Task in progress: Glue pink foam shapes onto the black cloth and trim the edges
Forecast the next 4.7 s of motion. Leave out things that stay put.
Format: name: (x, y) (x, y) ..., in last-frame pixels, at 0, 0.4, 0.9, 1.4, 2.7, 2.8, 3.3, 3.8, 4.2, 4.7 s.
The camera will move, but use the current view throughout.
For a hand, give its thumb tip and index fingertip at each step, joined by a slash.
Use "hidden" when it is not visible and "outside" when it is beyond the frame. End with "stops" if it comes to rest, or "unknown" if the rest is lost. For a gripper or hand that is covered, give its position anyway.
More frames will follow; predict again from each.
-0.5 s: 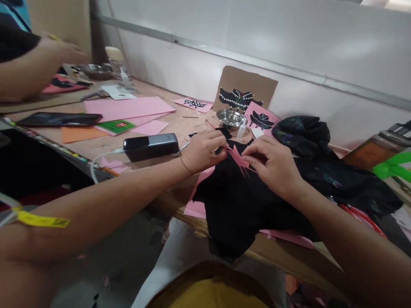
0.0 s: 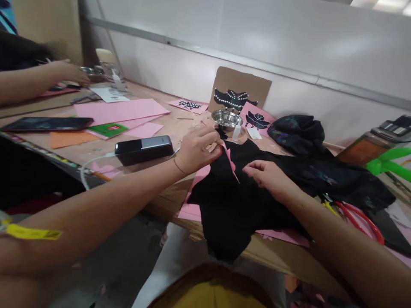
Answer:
spiky pink foam cutout: (231, 162) (227, 159) (224, 157) (229, 154) (224, 178) stops
left hand: (218, 144)/(220, 147) (219, 142)/(221, 144) (219, 146)/(221, 147) (219, 147)/(220, 150) (210, 173)/(210, 174) (210, 174)/(211, 175) (208, 172)/(212, 174) (204, 171)/(208, 172) (202, 175)/(206, 176) (203, 177)/(207, 178)
right hand: (243, 171)/(244, 173) (232, 171)/(231, 176) (227, 169)/(225, 175) (229, 164)/(233, 171) (232, 182)/(236, 187) (232, 182)/(236, 188) (230, 181)/(241, 186) (230, 180)/(243, 183) (230, 182)/(243, 184) (231, 185)/(243, 184)

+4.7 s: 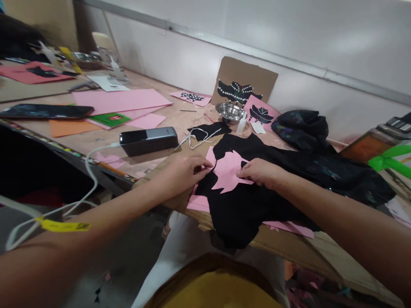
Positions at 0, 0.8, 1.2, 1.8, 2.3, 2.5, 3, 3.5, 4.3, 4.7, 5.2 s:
left hand: (210, 169)/(212, 170) (205, 170)/(219, 171) (206, 170)/(220, 170) (203, 171)/(220, 172) (202, 173)/(220, 173) (203, 173)/(220, 172) (201, 172)/(220, 174) (204, 173)/(220, 173) (205, 174)/(221, 175) (205, 174)/(220, 175) (208, 176)/(220, 177)
right hand: (237, 178)/(249, 177) (238, 179)/(246, 178) (237, 179)/(245, 179) (238, 179)/(245, 179) (237, 179)/(245, 179) (238, 179)/(244, 180) (240, 172)/(246, 177) (249, 183)/(241, 169) (244, 173)/(238, 159) (251, 171)/(248, 157) (239, 164)/(235, 149)

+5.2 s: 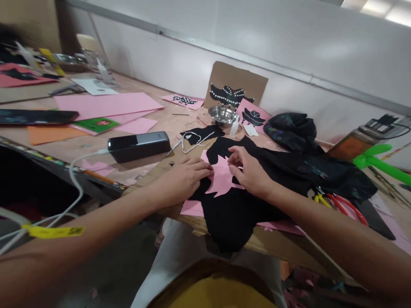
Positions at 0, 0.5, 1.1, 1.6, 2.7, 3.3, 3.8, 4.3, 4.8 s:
left hand: (202, 180)/(214, 180) (201, 180)/(214, 178) (198, 178)/(215, 178) (208, 180)/(222, 183) (206, 183)/(219, 183) (201, 181)/(214, 182) (193, 179)/(206, 180) (198, 176)/(209, 176) (201, 192)/(204, 192)
right hand: (232, 167)/(228, 152) (254, 91)/(255, 89) (243, 179)/(240, 163) (246, 177)/(240, 161) (233, 187)/(224, 176) (226, 200)/(216, 187) (211, 234)/(205, 190) (228, 176)/(225, 149) (217, 199)/(208, 177)

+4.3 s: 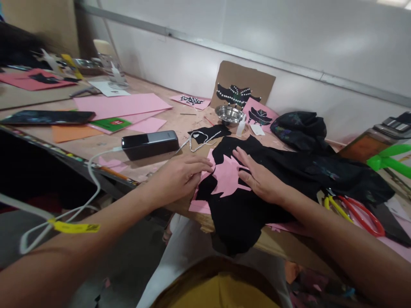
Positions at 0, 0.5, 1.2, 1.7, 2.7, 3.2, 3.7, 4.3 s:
left hand: (205, 174)/(216, 174) (208, 189)/(211, 190) (231, 214)/(235, 190) (230, 234)/(234, 193) (225, 233)/(234, 192) (218, 212)/(225, 197) (206, 153)/(213, 166) (208, 106)/(216, 120)
right hand: (235, 174)/(232, 148) (224, 197)/(215, 175) (222, 150)/(217, 135) (206, 156)/(205, 139) (232, 147)/(230, 130) (223, 156)/(227, 140) (215, 164)/(220, 145) (204, 166)/(211, 146)

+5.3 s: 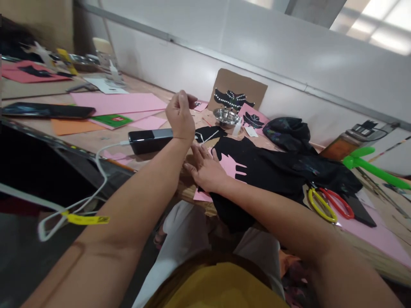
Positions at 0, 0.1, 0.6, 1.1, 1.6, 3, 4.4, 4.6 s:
left hand: (180, 88)/(195, 103) (183, 91)/(197, 104) (202, 102)/(211, 114) (211, 108)/(218, 120) (215, 113)/(219, 124) (233, 139)/(233, 147) (239, 153)/(234, 159) (232, 137)/(230, 144)
right hand: (183, 165)/(189, 145) (194, 151)/(199, 136) (222, 149)/(225, 138) (225, 156)/(229, 142) (227, 153)/(230, 141) (238, 153)/(237, 145) (294, 140)/(300, 138) (255, 146)/(261, 131)

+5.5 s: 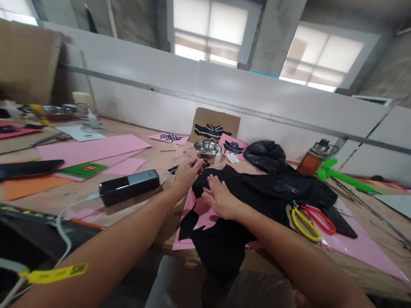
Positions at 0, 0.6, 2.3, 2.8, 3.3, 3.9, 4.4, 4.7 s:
left hand: (204, 160)/(205, 167) (201, 160)/(203, 166) (192, 153)/(195, 159) (196, 155)/(199, 161) (199, 157)/(201, 164) (204, 160)/(204, 168) stops
right hand: (201, 193)/(206, 177) (186, 205)/(192, 186) (175, 199)/(189, 181) (184, 192)/(192, 174) (194, 191)/(200, 173) (200, 201)/(206, 181) (191, 200)/(198, 181) (191, 198)/(198, 182)

